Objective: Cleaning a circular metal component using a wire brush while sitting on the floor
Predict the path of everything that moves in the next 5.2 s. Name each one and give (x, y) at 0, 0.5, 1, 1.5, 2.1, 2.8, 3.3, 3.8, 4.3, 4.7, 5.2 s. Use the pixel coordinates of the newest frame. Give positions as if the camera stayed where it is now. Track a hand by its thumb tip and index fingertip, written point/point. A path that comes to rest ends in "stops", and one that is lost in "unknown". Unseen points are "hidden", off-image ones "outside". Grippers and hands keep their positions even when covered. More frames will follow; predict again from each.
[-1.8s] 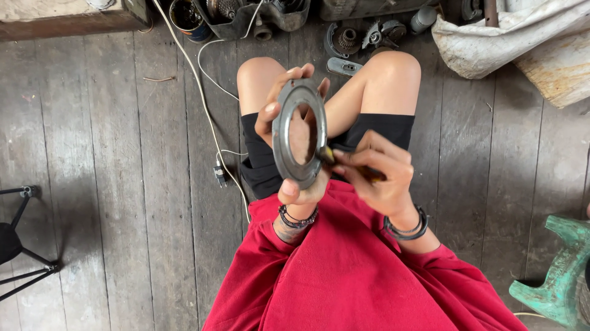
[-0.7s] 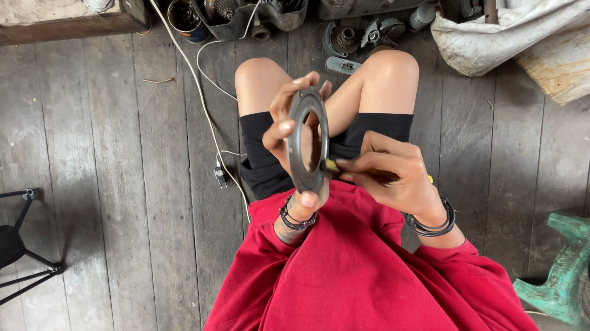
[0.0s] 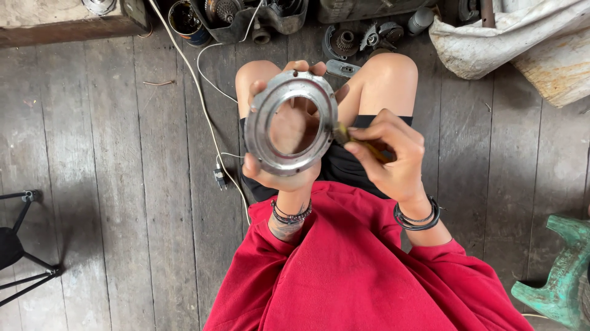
circular metal ring: (291, 124) (298, 124) (339, 129) (341, 130) (339, 125) (354, 146) (355, 153) (354, 161) stops
yellow-handled wire brush: (367, 147) (371, 162) (359, 170) (357, 168) (357, 147) (406, 124) (433, 112) (432, 121) (431, 129) (420, 142) (426, 140)
left hand: (250, 157)/(260, 82) (245, 149)/(278, 71) (310, 129)/(350, 78) (310, 126)/(363, 78) (301, 116)/(341, 110) (352, 130)/(395, 95) (349, 150)/(405, 101) (345, 165)/(395, 102) stops
right hand: (347, 143)/(355, 138) (370, 150)/(372, 142) (331, 167)/(345, 170) (328, 162)/(343, 165) (353, 139)/(339, 130) (364, 135)/(368, 141) (386, 128)/(386, 140) (388, 147)/(379, 157) (392, 149)/(379, 159) (371, 166)/(365, 177) (378, 160)/(372, 174)

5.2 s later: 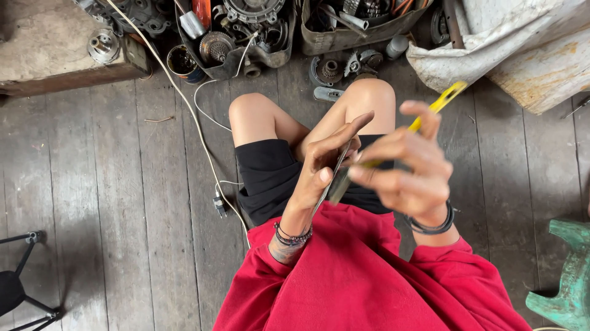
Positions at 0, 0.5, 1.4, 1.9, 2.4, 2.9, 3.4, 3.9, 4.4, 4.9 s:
circular metal ring: (335, 171) (332, 171) (329, 181) (329, 178) (323, 172) (321, 175) (318, 176) (323, 175) (319, 174) (316, 177)
yellow-handled wire brush: (395, 145) (394, 140) (387, 152) (379, 148) (360, 162) (355, 180) (350, 188) (360, 169) (353, 185) (344, 200)
left hand: (328, 173)/(369, 118) (327, 173)/(365, 116) (324, 181)/(365, 116) (319, 182)/(361, 109) (310, 170)/(346, 101) (310, 170)/(347, 99) (304, 164)/(344, 101) (309, 168)/(349, 98) (309, 168)/(346, 103) (305, 174)/(341, 104)
right hand: (355, 167)/(352, 180) (359, 158)/(352, 169) (353, 169)/(353, 182) (353, 156)/(344, 165) (342, 159)/(344, 154) (335, 179)/(340, 175) (328, 185)/(331, 180) (341, 165)/(342, 160) (331, 178)/(338, 181) (331, 193)/(329, 190)

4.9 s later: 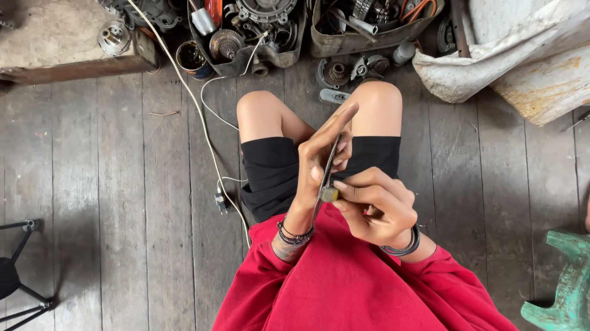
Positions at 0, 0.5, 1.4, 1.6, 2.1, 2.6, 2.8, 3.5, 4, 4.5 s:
circular metal ring: (325, 177) (328, 176) (335, 176) (336, 171) (328, 176) (333, 181) (330, 180) stops
yellow-handled wire brush: (352, 201) (360, 193) (369, 181) (368, 181) (355, 201) (371, 177) (362, 192) (367, 186) (358, 196) (362, 183)
left hand: (316, 173)/(354, 108) (318, 174)/(356, 107) (325, 168)/(360, 106) (326, 165)/(361, 103) (319, 168)/(358, 108) (326, 176)/(365, 110) (322, 172)/(359, 108) (325, 175)/(362, 107) (319, 164)/(361, 104) (319, 168)/(362, 108)
right hand: (340, 194)/(338, 191) (343, 187)/(344, 184) (350, 182)/(352, 176) (350, 176)/(353, 172) (340, 195)/(339, 189) (354, 172)/(355, 168) (343, 187)/(348, 186) (350, 183)/(352, 178) (339, 193)/(345, 190) (342, 178)/(344, 173)

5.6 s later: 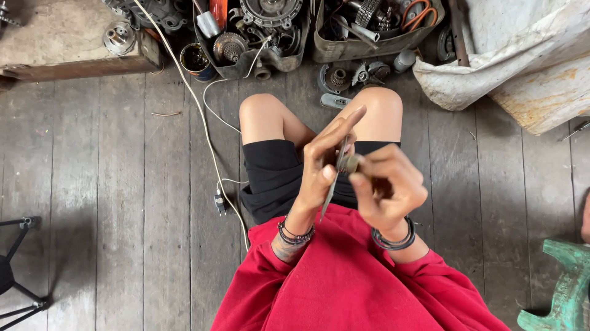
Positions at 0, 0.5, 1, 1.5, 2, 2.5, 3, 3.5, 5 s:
yellow-handled wire brush: (371, 177) (352, 194) (356, 185) (378, 169) (374, 179) (353, 193) (378, 164) (365, 189) (361, 203)
left hand: (331, 171)/(361, 107) (316, 163)/(357, 112) (318, 154)/(360, 105) (338, 169)/(369, 111) (334, 174)/(365, 110) (321, 162)/(358, 106) (336, 175)/(366, 110) (332, 171)/(355, 103) (329, 170)/(357, 107)
right hand: (352, 173)/(356, 167) (332, 192)/(338, 188) (337, 182)/(339, 177) (359, 164)/(362, 159) (356, 175)/(359, 173) (336, 191)/(339, 188) (361, 162)/(365, 160) (347, 188)/(351, 185) (345, 200)/(346, 196)

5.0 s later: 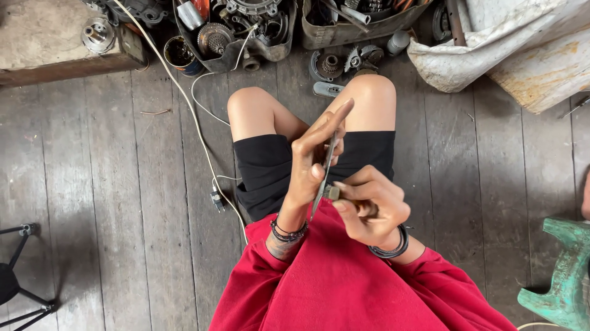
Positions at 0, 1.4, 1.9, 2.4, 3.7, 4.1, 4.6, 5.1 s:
circular metal ring: (324, 176) (334, 130) (335, 124) (344, 118) (338, 172) (339, 173) (352, 181) (343, 175)
yellow-handled wire brush: (354, 201) hidden hidden hidden (363, 177) (358, 192) (374, 184) (369, 171)
left hand: (318, 172)/(347, 100) (317, 103)/(324, 99) (318, 99)/(324, 96) (326, 107)/(324, 115) (320, 201)/(346, 137) (333, 223)/(352, 138) (340, 235)/(358, 145) (342, 225)/(351, 131)

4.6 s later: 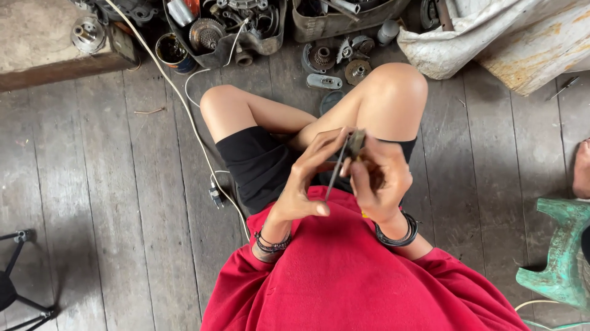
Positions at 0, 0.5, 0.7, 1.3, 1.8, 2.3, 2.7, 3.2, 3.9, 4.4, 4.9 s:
circular metal ring: (337, 167) (328, 162) (312, 149) (336, 152) (341, 153) (304, 141) (283, 139) (279, 140) (285, 133) (289, 131) (292, 129)
yellow-handled wire brush: (360, 170) (355, 156) (334, 180) (355, 188) (358, 175) (331, 186) (328, 172) (332, 162) (344, 156) (336, 165) (343, 158)
left hand: (327, 221)/(343, 132) (327, 212)/(335, 118) (314, 193)/(318, 109) (347, 190)/(344, 119) (346, 199)/(341, 120) (301, 177)/(309, 110) (276, 167)/(267, 97) (270, 166)/(268, 94) (251, 149)/(279, 95) (252, 154)/(289, 83) (257, 140)/(289, 83)
right hand: (353, 163)/(359, 143) (343, 159)/(346, 142) (324, 171)/(322, 155) (352, 172)/(356, 147) (352, 164)/(355, 141) (319, 181)/(315, 164) (316, 173)/(307, 164) (320, 164)/(313, 157) (338, 152)/(333, 133) (324, 162)/(328, 161) (329, 159)/(340, 162)

